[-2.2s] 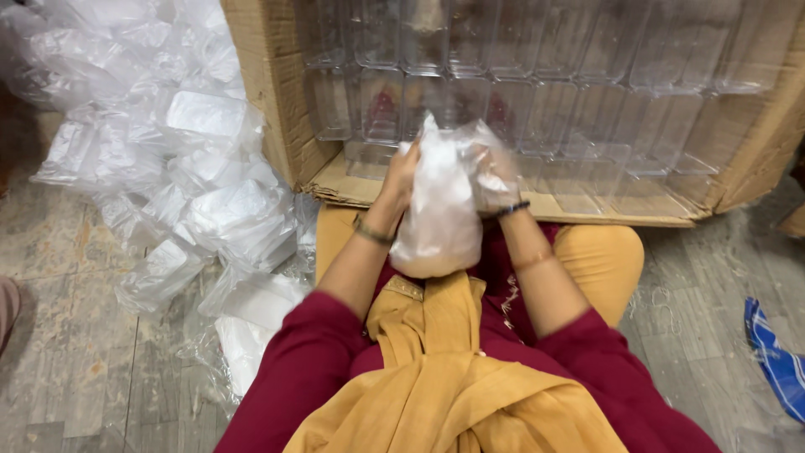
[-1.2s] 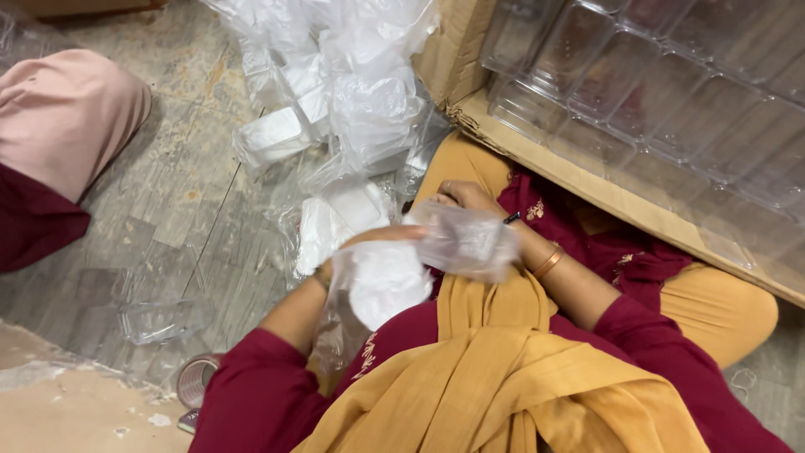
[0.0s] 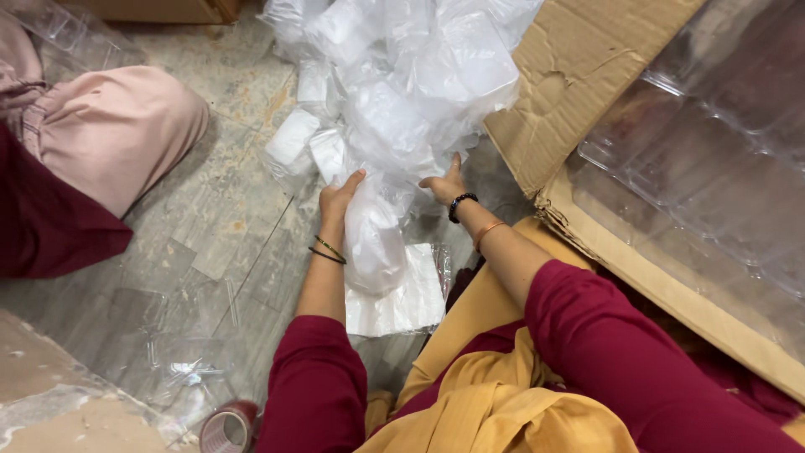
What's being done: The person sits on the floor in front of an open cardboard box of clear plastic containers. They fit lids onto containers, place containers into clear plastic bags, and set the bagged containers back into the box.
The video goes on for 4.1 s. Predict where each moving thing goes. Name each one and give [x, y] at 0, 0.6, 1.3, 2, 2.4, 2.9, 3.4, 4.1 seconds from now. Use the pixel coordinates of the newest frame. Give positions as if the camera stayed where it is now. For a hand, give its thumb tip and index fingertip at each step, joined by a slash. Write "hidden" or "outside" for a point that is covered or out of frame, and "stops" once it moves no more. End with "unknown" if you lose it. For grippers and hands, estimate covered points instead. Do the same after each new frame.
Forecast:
thin translucent plastic bag: [374, 239] [385, 257] [585, 291] [575, 325] [600, 327] [592, 341] [715, 348] [646, 325]
left hand: [367, 166]/[361, 184] [383, 204]/[385, 184] [655, 225]/[668, 198] [641, 287]/[641, 260] [672, 296]/[637, 285] [666, 303]/[631, 313] outside [683, 270]/[689, 273]
right hand: [417, 178]/[463, 142] [483, 209]/[486, 185] [680, 276]/[692, 247] [656, 294]/[661, 281] [691, 288]/[682, 282] [694, 311]/[679, 311] outside [748, 307]/[733, 304]

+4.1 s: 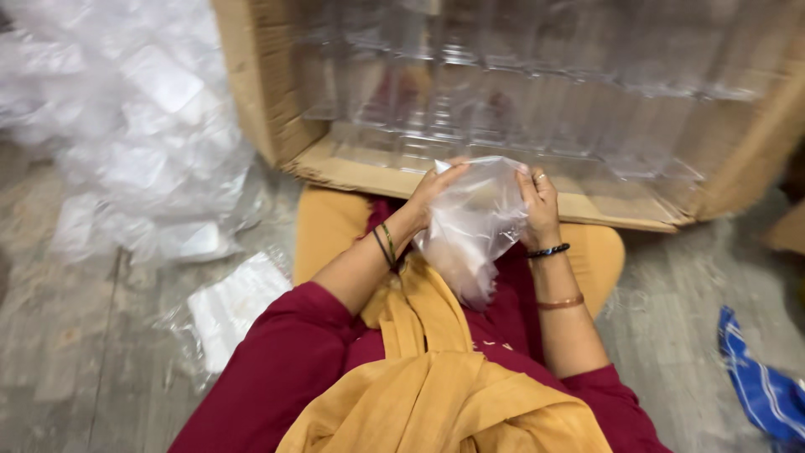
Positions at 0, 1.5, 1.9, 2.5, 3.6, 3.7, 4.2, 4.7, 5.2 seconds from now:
thin translucent plastic bag: [472, 224] [513, 101] [433, 173] [351, 248] [427, 262] [427, 260] [413, 257] [407, 255] [391, 259]
clear plastic container: hidden hidden hidden hidden [569, 185] [569, 185] [536, 165] [442, 208] [418, 216]
left hand: [467, 168]/[477, 169] outside unknown
right hand: [519, 171]/[512, 175] outside outside [510, 145]/[545, 122] [511, 190]/[551, 156] [503, 197]/[549, 158] [508, 187]/[561, 154] [447, 236]/[468, 182] [459, 242]/[472, 187]

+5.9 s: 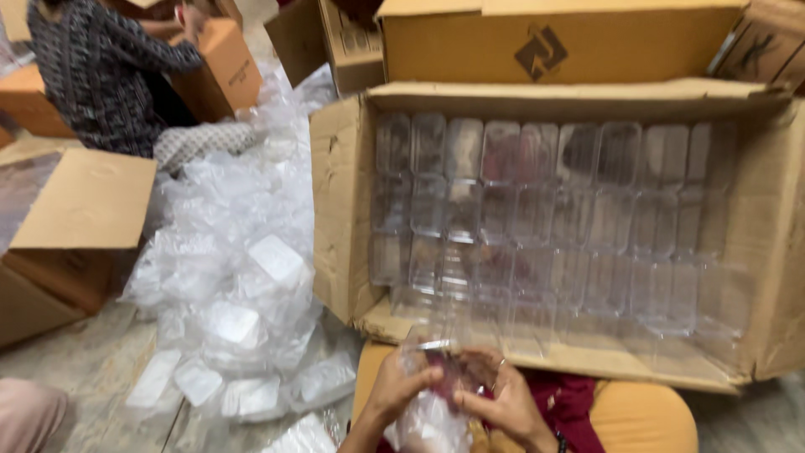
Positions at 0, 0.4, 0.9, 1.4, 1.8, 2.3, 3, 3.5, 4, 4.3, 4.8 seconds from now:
thin translucent plastic bag: [428, 425] [420, 441] outside outside outside outside outside outside [396, 434] [396, 442] [393, 444]
clear plastic container: [447, 362] [402, 370] [419, 389] [398, 395] [395, 392] [398, 412] [402, 414] [518, 355] [568, 326] stops
clear plastic container: hidden hidden hidden hidden hidden hidden hidden hidden [660, 293] [656, 294] [633, 338]
left hand: [436, 375]/[437, 351] [400, 374]/[394, 354] [402, 397]/[403, 383] [402, 388]/[390, 369] [381, 377]/[391, 377] [384, 421]/[382, 383] [410, 452]/[392, 394] [407, 368]/[390, 339] [434, 352]/[420, 336] [428, 357]/[419, 337] [429, 358]/[417, 335]
right hand: [459, 399]/[463, 354] [430, 400]/[433, 363] [425, 415]/[424, 375] [424, 413]/[424, 380] [424, 444]/[411, 394] outside/[422, 398] outside/[423, 405] [521, 383]/[546, 337] [555, 340]/[592, 314] [639, 300]/[690, 282] [613, 343]/[656, 328]

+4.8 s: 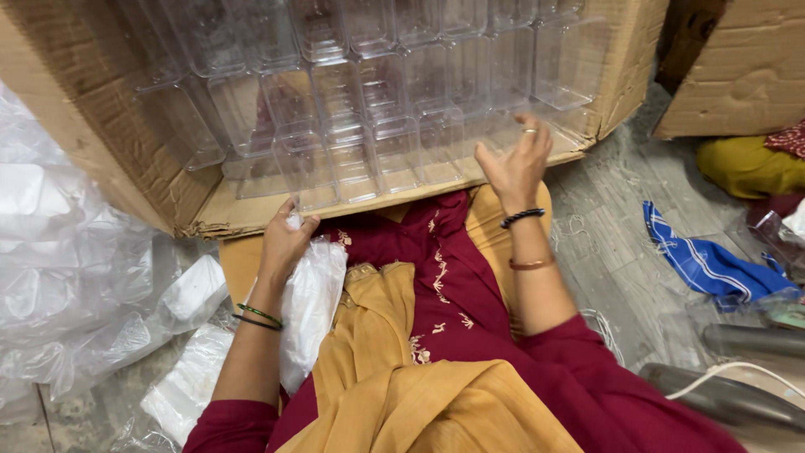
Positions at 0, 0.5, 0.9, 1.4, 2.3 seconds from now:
clear plastic container: [566, 63] [569, 63] [527, 35] [407, 68] [407, 68]
left hand: [315, 219]/[295, 198] [313, 217]/[292, 197] [315, 218]/[294, 198] [315, 219]/[294, 200] [287, 226]/[280, 209]
right hand: [484, 141]/[520, 113] [535, 74]/[589, 45] [500, 49]/[548, 3] [479, 94]/[513, 50] [528, 111]/[579, 50]

